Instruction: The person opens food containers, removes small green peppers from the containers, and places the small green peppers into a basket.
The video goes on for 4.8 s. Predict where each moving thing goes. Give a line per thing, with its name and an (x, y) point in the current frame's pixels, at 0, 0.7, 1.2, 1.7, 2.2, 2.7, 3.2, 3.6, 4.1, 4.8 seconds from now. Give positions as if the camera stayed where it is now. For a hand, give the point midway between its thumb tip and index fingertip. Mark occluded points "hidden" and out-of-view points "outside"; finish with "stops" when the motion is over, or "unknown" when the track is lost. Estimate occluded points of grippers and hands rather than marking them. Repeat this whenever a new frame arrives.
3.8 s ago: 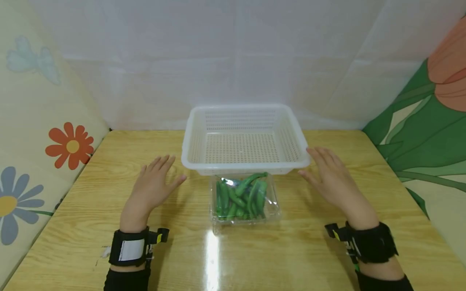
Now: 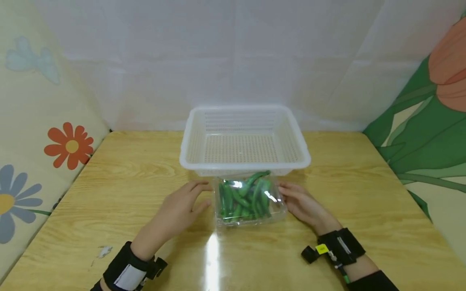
left hand: (221, 195) (234, 218) (234, 217) (237, 217) (236, 215) (236, 213) (238, 215) (237, 214) (236, 213) (244, 209)

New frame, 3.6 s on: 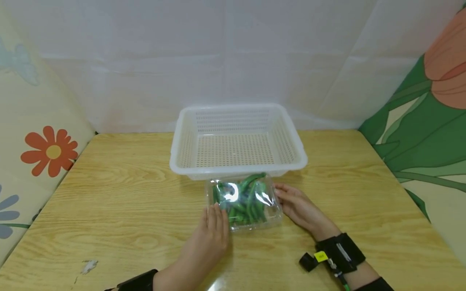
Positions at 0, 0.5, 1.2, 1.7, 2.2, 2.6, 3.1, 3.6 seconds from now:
left hand: (232, 219) (231, 218) (239, 213) (260, 213) (277, 213) (287, 213) (283, 207) (282, 204)

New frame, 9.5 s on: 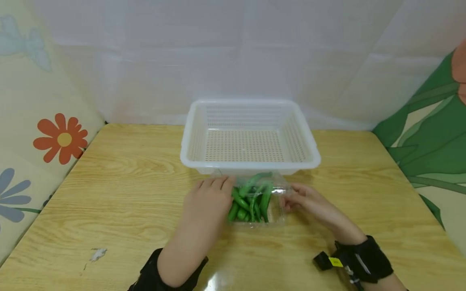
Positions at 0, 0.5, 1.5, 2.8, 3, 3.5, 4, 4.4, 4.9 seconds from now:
clear plastic clamshell container: (248, 201) (248, 202) (248, 204) (249, 221) (251, 223) (255, 227) (261, 230) (267, 231) (271, 228)
left hand: (238, 187) (230, 179) (230, 182) (225, 186) (227, 186) (229, 200) (208, 209) (194, 229) (186, 244)
right hand: (291, 195) (297, 199) (293, 221) (300, 216) (303, 217) (301, 211) (297, 202) (294, 197) (291, 192)

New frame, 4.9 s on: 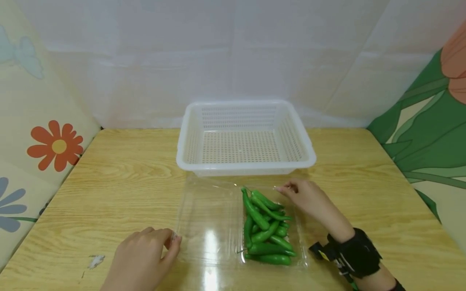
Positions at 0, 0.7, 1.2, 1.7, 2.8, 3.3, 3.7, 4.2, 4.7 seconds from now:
clear plastic clamshell container: (270, 227) (263, 217) (262, 212) stops
left hand: (186, 246) (184, 232) (182, 231) (181, 231) (185, 232) (181, 231) (192, 225) (216, 219) (233, 207)
right hand: (288, 191) (286, 180) (284, 180) (284, 180) (293, 178) stops

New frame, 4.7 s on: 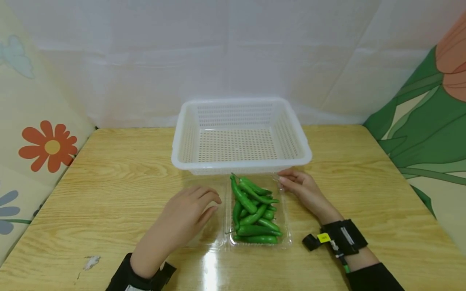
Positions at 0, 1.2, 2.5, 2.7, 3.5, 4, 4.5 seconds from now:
clear plastic clamshell container: (258, 210) (258, 210) (259, 210) (267, 208) (279, 207) stops
small green pepper: (240, 196) (240, 196) (252, 201) (259, 199) (270, 190) (261, 183) (249, 163)
left hand: (229, 206) (253, 204) (262, 200) (269, 199) (279, 191) (268, 182) (255, 164)
right hand: (289, 177) (289, 177) (290, 182) (295, 179) (305, 177) stops

